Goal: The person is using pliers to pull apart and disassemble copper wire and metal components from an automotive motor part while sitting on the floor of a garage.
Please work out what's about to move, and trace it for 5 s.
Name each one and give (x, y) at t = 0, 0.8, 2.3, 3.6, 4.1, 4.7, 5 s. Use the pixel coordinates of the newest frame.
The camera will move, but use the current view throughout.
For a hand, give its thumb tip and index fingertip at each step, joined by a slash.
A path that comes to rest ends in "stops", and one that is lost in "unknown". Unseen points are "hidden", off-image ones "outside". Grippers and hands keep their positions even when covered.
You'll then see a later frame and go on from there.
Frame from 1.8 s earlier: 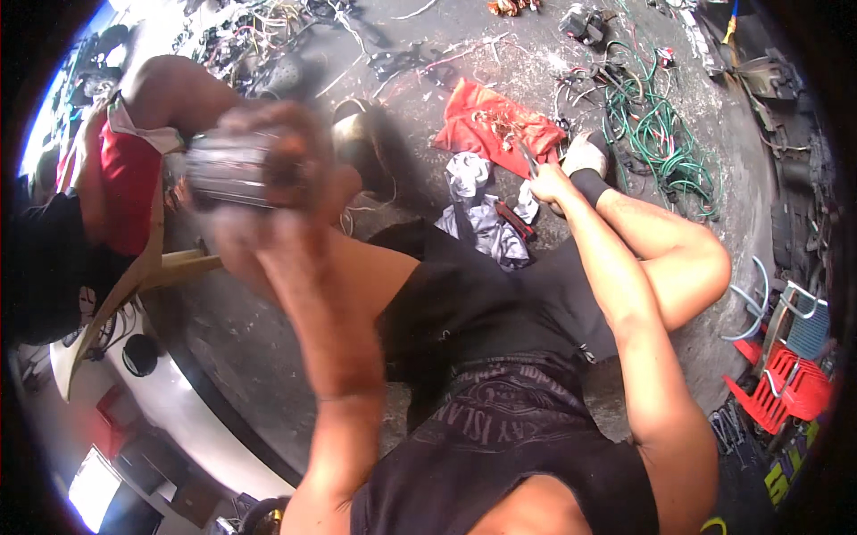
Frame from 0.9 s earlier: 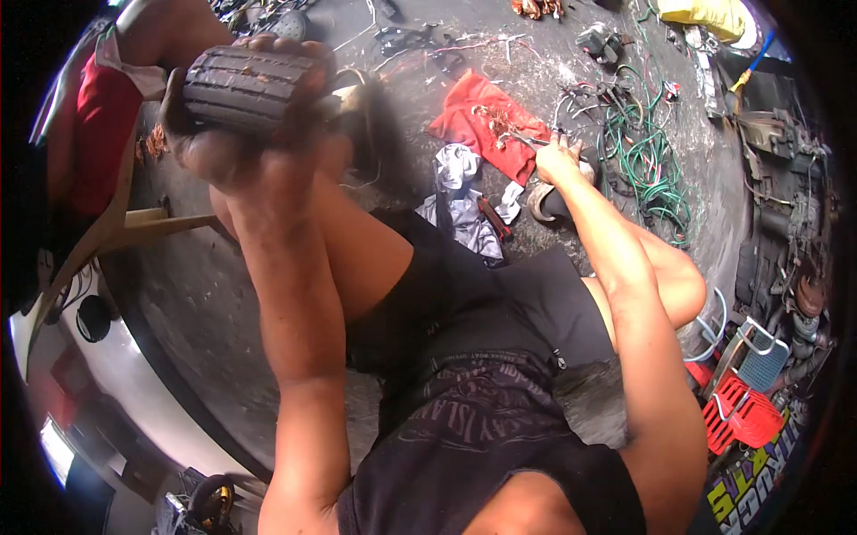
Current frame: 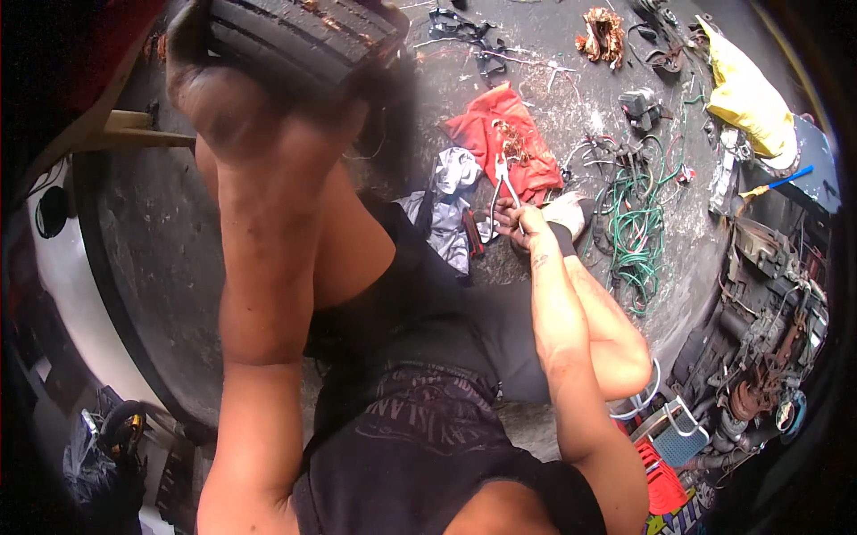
slotted motor armature with copper windings: (305, 37) (513, 77) (560, 111) (444, 130) (446, 111) (387, 138) (473, 155)
metal pliers: (503, 187) (726, 203) (599, 213) (587, 256) (539, 180) (521, 178) (589, 209)
left hand: outside outside (589, 15)/(593, 33) (474, 147)/(479, 103) outside/(514, 56) outside/(462, 36) (513, 15)/(540, 99)
right hand: (511, 219)/(498, 199) (664, 271)/(671, 228) (612, 289)/(608, 236) (613, 294)/(615, 276) (571, 209)/(562, 192) (556, 208)/(550, 200) (605, 286)/(595, 265)

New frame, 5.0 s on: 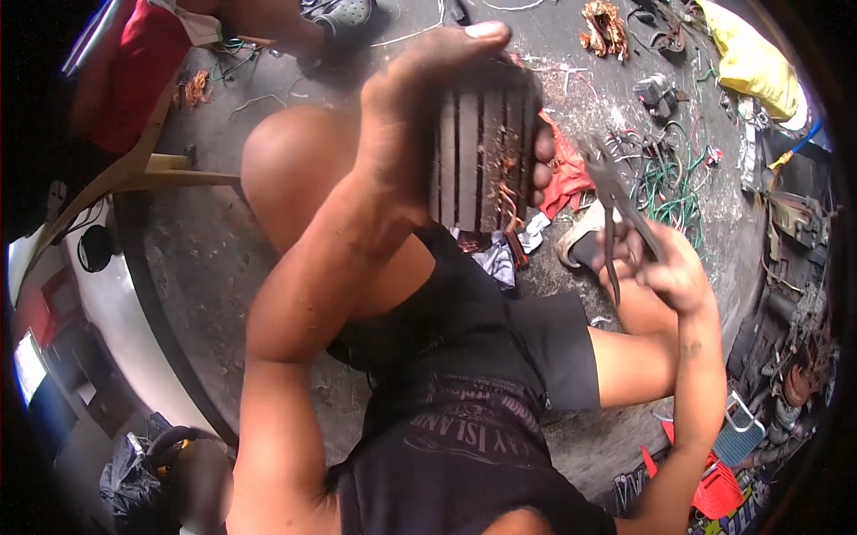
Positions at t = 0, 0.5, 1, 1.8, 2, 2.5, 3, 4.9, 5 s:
slotted motor armature with copper windings: (485, 154) (524, 176) (514, 199) (308, 133) (311, 115) (342, 117) (379, 133) (550, 154) (543, 152)
metal pliers: (616, 201) (611, 306) (612, 314) (619, 253) (587, 199) (579, 200) (565, 196) (650, 252) (647, 247)
left hand: (490, 25)/(536, 95) (542, 50)/(591, 97) (588, 127)/(589, 165) (235, 71)/(323, 54) (243, 79)/(331, 59) (230, 60)/(363, 24) (307, 23)/(415, 8) (578, 65)/(600, 76) (581, 72)/(598, 77)
right hand: (641, 275)/(630, 256) (666, 418)/(627, 369) (653, 419)/(639, 381) (620, 306)/(626, 287) (587, 224)/(580, 216) (580, 222)/(572, 215) (574, 213)/(564, 206) (668, 347)/(657, 303) (671, 340)/(660, 300)

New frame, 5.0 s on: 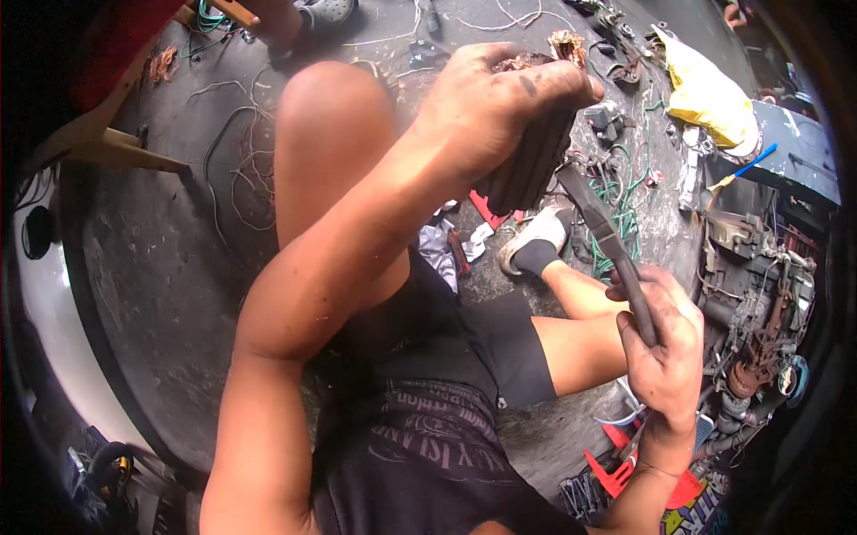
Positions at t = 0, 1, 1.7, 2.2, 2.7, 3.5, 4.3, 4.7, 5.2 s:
slotted motor armature with copper windings: (530, 147) (484, 198) (480, 229) (482, 232) (489, 228) (387, 314) (429, 154) (480, 156) (456, 96)
metal pliers: (608, 241) (643, 298) (589, 307) (576, 302) (565, 303) (630, 413) (505, 199) (577, 187) (694, 217)
left hand: (579, 82)/(584, 91) (547, 211)/(553, 152) (481, 301)/(491, 225) (481, 309)/(497, 226) (480, 311)/(510, 212) (367, 349)/(418, 282) (490, 130)/(467, 121) (540, 121)/(518, 123) (481, 2)/(508, 40)
right hand: (633, 322)/(623, 285) (651, 359)/(648, 347) (647, 358)/(626, 319) (649, 361)/(622, 317) (635, 365)/(614, 320) (653, 424)/(653, 402) (516, 220)/(505, 218) (574, 211)/(574, 201) (674, 223)/(672, 197)

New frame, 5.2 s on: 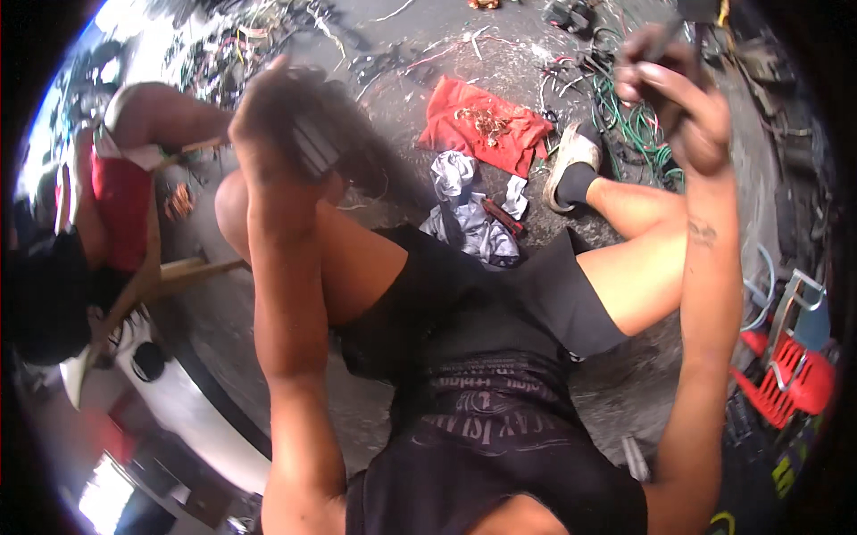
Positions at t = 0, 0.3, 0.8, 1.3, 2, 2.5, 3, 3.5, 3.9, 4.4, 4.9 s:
slotted motor armature with copper windings: (315, 127) (222, 21) (228, 63) (216, 82) (338, 31) (392, 52) (400, 63) (379, 50) (371, 42) (379, 34) (348, 63)
metal pliers: (663, 47) (482, 92) (499, 154) (502, 126) outside (548, 132) (567, 102) (558, 108) (510, 112) (519, 112) (521, 104)
left hand: (264, 60)/(313, 55) outside (145, 87)/(246, 4) (155, 50)/(256, 6) outside (305, 6)/(394, 5) outside/(408, 8) outside/(376, 15) outside outside outside
right hand: (644, 69)/(623, 41) (488, 126)/(505, 123) (480, 172)/(496, 176) (500, 139)/(510, 139) (584, 29)/(571, 24) (571, 207)/(564, 186) (577, 176)/(604, 157) (590, 191)/(538, 136) (575, 177)/(528, 122) (585, 165)/(556, 135) (586, 150)/(561, 125)

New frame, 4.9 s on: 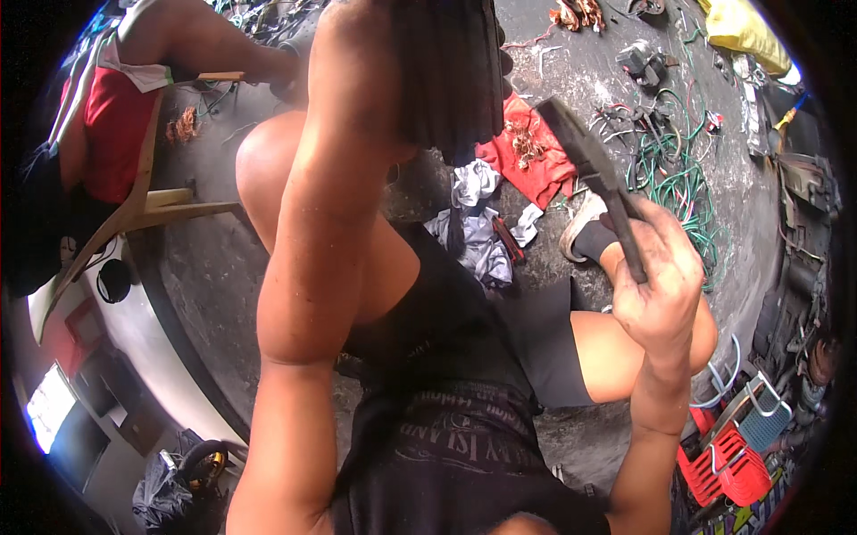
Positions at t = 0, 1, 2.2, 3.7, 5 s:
slotted motor armature with copper windings: (449, 70) (424, 84) (597, 124) (561, 231) (601, 212)
metal pliers: (593, 174) (600, 175) hidden (559, 81) (544, 91)
left hand: outside outside outside/(658, 46) (657, 9)/(698, 235) outside/(719, 154)
right hand: (634, 244)/(624, 215) (627, 225)/(616, 198) (658, 166)/(616, 160) (600, 216)/(598, 216) (710, 267)/(703, 286)

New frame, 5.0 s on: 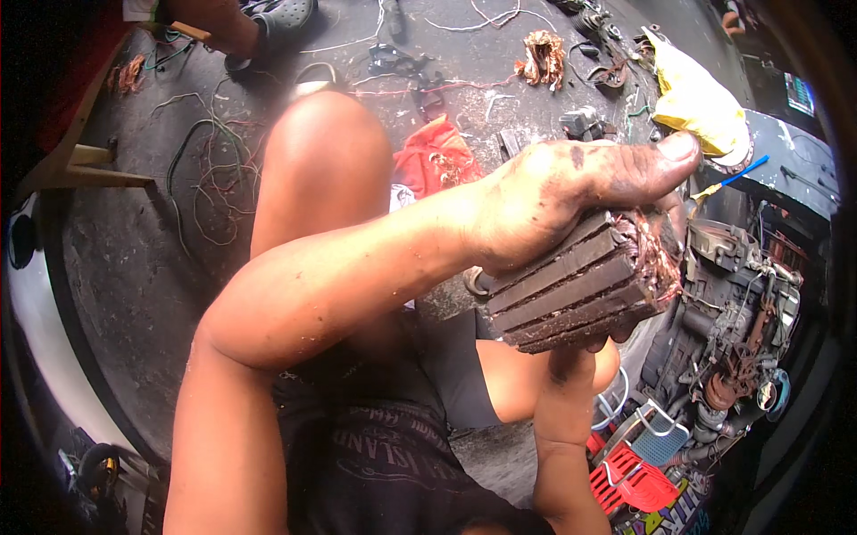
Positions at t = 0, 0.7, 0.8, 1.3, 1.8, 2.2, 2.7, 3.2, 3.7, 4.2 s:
slotted motor armature with copper windings: (583, 284) (591, 258) (590, 264) (584, 282) (577, 300) stops
metal pliers: (513, 147) (505, 151) (501, 152) (499, 155) (497, 159) (494, 161) (492, 161) stops
left hand: (692, 151)/(674, 257) (619, 92)/(660, 236) (619, 98)/(662, 246) (646, 119)/(667, 276) (683, 155)/(664, 288) (681, 160)/(662, 293) (685, 165)/(659, 301) (678, 164)/(657, 304) (679, 171)/(658, 299) (672, 174)/(654, 285)
right hand: (628, 318)/(619, 332) (637, 300)/(628, 318) (638, 298)/(629, 315) (632, 313)/(633, 326) (635, 303)/(636, 313) (633, 303)/(634, 309) (634, 305)/(633, 305) (635, 312)/(634, 308) (633, 317)/(631, 308) (633, 329)/(631, 315)

